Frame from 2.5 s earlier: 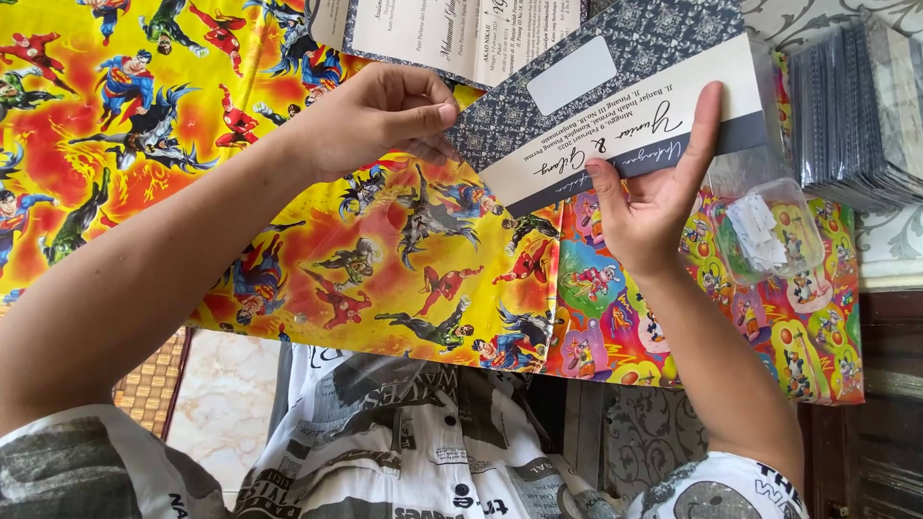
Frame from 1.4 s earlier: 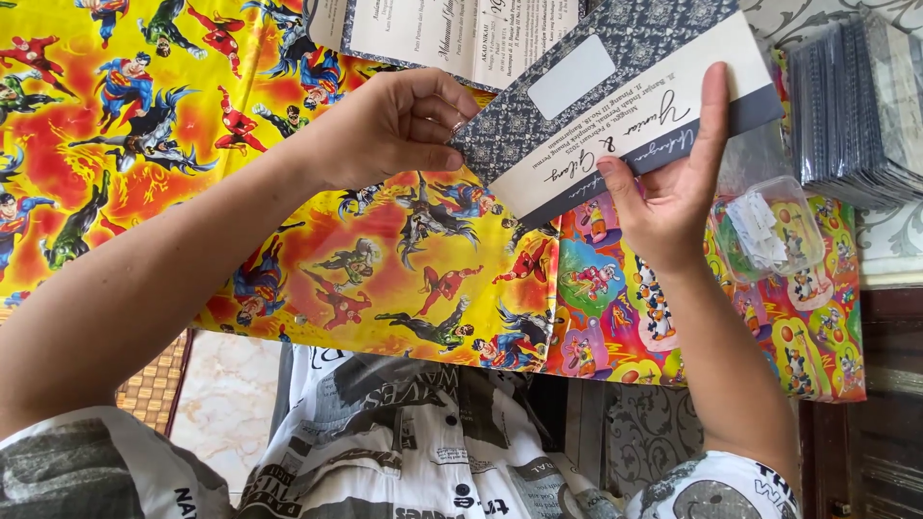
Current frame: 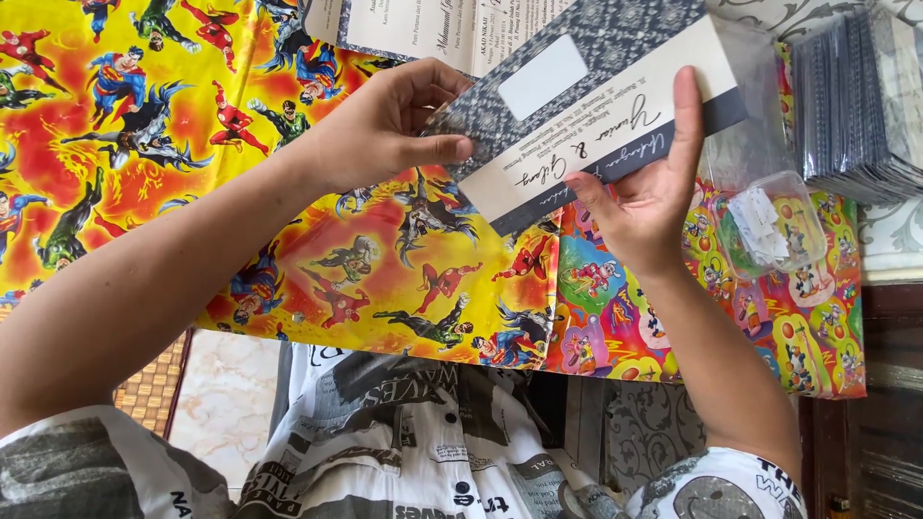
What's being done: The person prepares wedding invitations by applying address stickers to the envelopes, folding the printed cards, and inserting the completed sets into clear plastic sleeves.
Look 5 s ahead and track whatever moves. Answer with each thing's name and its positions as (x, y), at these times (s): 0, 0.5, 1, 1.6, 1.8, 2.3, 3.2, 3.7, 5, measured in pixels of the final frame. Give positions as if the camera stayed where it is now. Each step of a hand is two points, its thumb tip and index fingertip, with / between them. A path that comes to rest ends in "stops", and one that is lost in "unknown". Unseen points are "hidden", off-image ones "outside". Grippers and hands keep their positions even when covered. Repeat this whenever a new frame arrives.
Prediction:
navy and cream folded invitation card: (591, 108) (570, 120) (541, 134) (541, 129) (531, 138) (516, 153) (543, 125) stops
clear plastic sleeve: (387, 231) (386, 232) (392, 229) (396, 231) (396, 232) (398, 231) (413, 217) (415, 218) (415, 227)
left hand: (471, 151)/(473, 109) (468, 157)/(471, 113) (469, 158)/(472, 116) (461, 165)/(468, 124) (461, 171)/(475, 124) (457, 177)/(476, 127) (466, 158)/(479, 113) (465, 158)/(483, 112) (474, 184)/(501, 142)
right hand: (577, 171)/(689, 82) (582, 184)/(661, 88) (593, 159)/(666, 88) (620, 151)/(668, 97) (604, 161)/(648, 106) (581, 180)/(628, 124) (561, 201)/(574, 148) (556, 219)/(555, 202) (573, 192)/(584, 153)

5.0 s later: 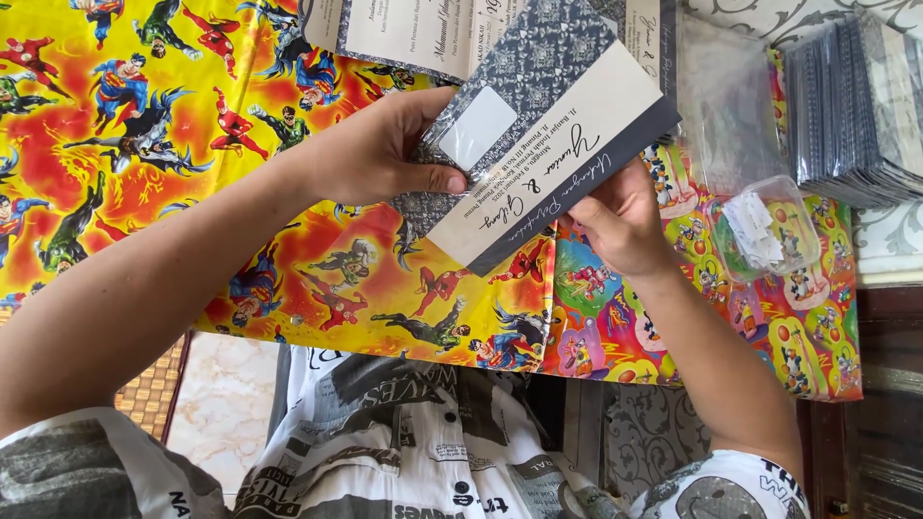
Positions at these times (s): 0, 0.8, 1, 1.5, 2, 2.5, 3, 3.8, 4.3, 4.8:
navy and cream folded invitation card: (542, 133) (528, 152) (529, 152) (499, 185) (478, 205) (483, 220) (498, 229) (527, 161) (510, 177) (508, 186)
clear plastic sleeve: (411, 231) (415, 233) (416, 233) (437, 239) (449, 235) (468, 238) (489, 240) (510, 178) (499, 189) (498, 194)
left hand: (469, 188)/(495, 147) (467, 202)/(488, 154) (467, 199)/(502, 129) (474, 142)/(486, 88) (477, 155)/(507, 64) (481, 136)/(499, 100) (479, 144)/(492, 104) (469, 187)/(488, 132) (472, 172)/(481, 120) (474, 176)/(485, 123)
right hand: (567, 196)/(578, 158) (555, 230)/(541, 220) (557, 232)/(545, 220) (539, 251)/(519, 236) (528, 249)/(507, 232) (546, 244)/(530, 225) (573, 230)/(556, 199) (608, 155)/(588, 134) (587, 184)/(613, 203) (586, 186)/(604, 202)

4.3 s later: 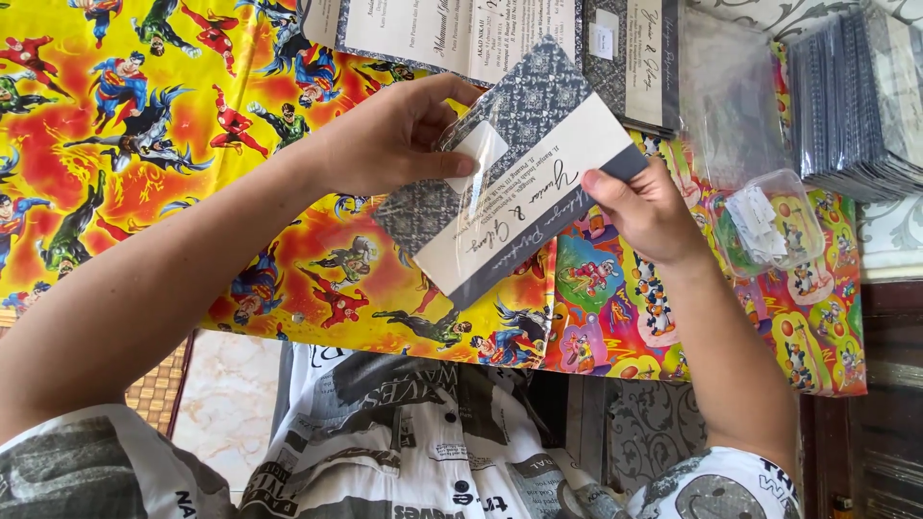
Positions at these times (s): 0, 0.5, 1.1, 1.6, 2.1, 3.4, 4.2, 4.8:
navy and cream folded invitation card: (511, 173) (508, 182) (474, 216) (440, 247) (446, 252) (488, 261) (486, 255) (482, 247)
clear plastic sleeve: (499, 185) (498, 190) (470, 219) (440, 247) (446, 252) (488, 258) (486, 252) (482, 244)
left hand: (472, 168)/(480, 115) (474, 172)/(485, 118) (477, 179)/(498, 125) (479, 199)/(507, 146) (477, 201)/(502, 145) (456, 153)/(452, 153) (456, 130)/(455, 129) (457, 143)/(447, 126)
right hand: (587, 179)/(614, 198) (587, 182)/(605, 198) (569, 196)/(545, 196) (534, 223)/(532, 224) (550, 187)/(537, 178) (716, 114)/(729, 97) (757, 220)/(772, 215) (748, 218)/(769, 206)

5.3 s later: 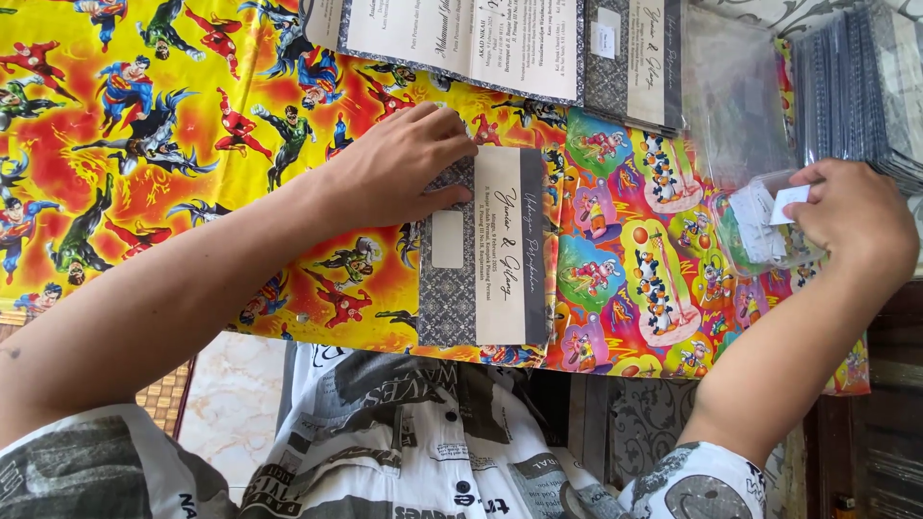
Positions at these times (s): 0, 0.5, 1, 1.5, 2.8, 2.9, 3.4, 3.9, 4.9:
navy and cream folded invitation card: (485, 245) (484, 245) (470, 261) (471, 275) (467, 279) (467, 279) (470, 274) (505, 258) (484, 259)
clear plastic sleeve: (485, 242) (484, 242) (470, 261) (471, 275) (467, 279) (467, 279) (470, 274) (505, 258) (484, 259)
small white name label: (789, 205) (822, 144) (567, 157) (524, 176) (495, 243) (494, 243) (496, 244) (514, 221) (499, 222)
left hand: (473, 198)/(473, 151) (471, 196)/(471, 151) (475, 201)/(475, 177) (490, 195)/(487, 188) (483, 195)/(491, 182) (484, 197)/(492, 180) (480, 177)/(482, 144) (482, 158)/(480, 126) (461, 185)/(461, 176)
right hand: (786, 209)/(796, 189) (824, 137)/(851, 123) (583, 161)/(589, 136) (541, 166)/(540, 155) (512, 208)/(519, 196) (513, 208)/(521, 195) (541, 190)/(545, 178) (545, 151)/(548, 144) (527, 185)/(524, 179)

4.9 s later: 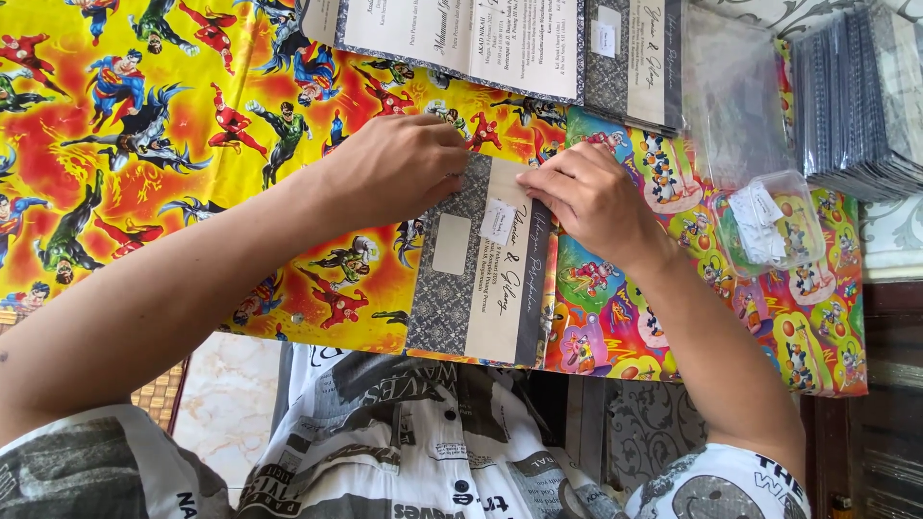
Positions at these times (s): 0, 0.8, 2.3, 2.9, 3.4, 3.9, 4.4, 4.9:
navy and cream folded invitation card: (482, 259) (479, 260) (478, 259) (484, 253) (489, 250) (503, 280) (507, 272) (514, 252)
clear plastic sleeve: (482, 259) (479, 260) (478, 259) (484, 253) (489, 250) (503, 280) (507, 272) (514, 252)
small white name label: (498, 222) (495, 222) (496, 221) (494, 217) (495, 218) (500, 239) (507, 233) (517, 216)
left hand: (458, 184)/(459, 176) (484, 221)/(487, 170) (455, 214)/(467, 159) (453, 216)/(451, 165) (452, 218)/(481, 145) (473, 195)/(472, 180) (484, 183)/(480, 174) (465, 159)/(462, 152)
right hand: (526, 185)/(523, 179) (503, 204)/(496, 172) (505, 198)/(490, 169) (580, 186)/(576, 201) (545, 173)/(543, 144) (536, 178)/(540, 175) (527, 177)/(533, 170) (562, 157)/(553, 137)

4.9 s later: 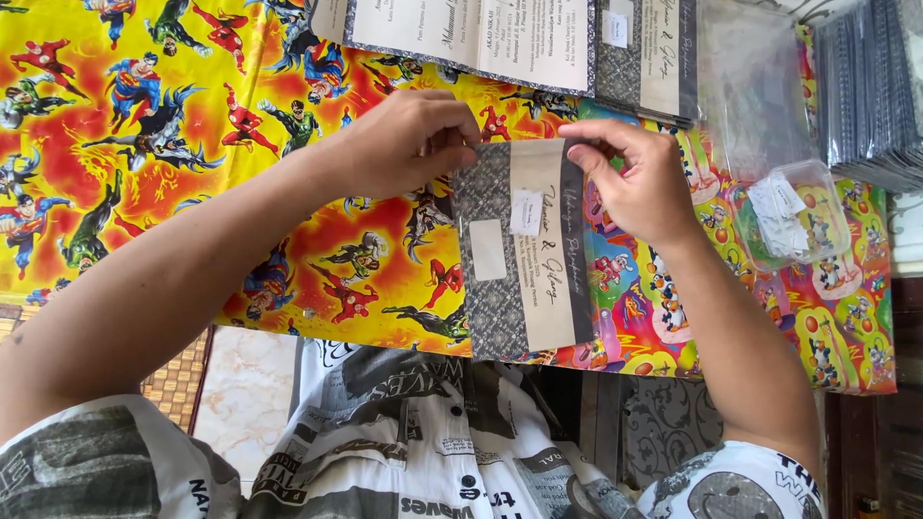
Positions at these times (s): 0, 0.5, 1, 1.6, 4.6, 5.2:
navy and cream folded invitation card: (524, 248) (520, 260) (530, 213) (549, 81) (655, 48) (655, 48)
clear plastic sleeve: (524, 248) (520, 260) (530, 213) (549, 81) (655, 48) (655, 48)
small white name label: (526, 212) (525, 226) (556, 193) (528, 153) hidden hidden
navy-bordered printed invitation card: (469, 35) (469, 35) (469, 35) (469, 35) (500, 86) (531, 127)
left hand: (473, 155)/(470, 148) (474, 167)/(470, 162) (489, 176)/(491, 130) (466, 120)/(462, 90) (388, 76)/(418, 30) (449, 177)/(490, 143)
right hand: (572, 151)/(562, 131) (545, 179)/(547, 148) (594, 137)/(599, 133) (631, 120)/(647, 109) (617, 120)/(616, 114) (587, 158)/(597, 151)

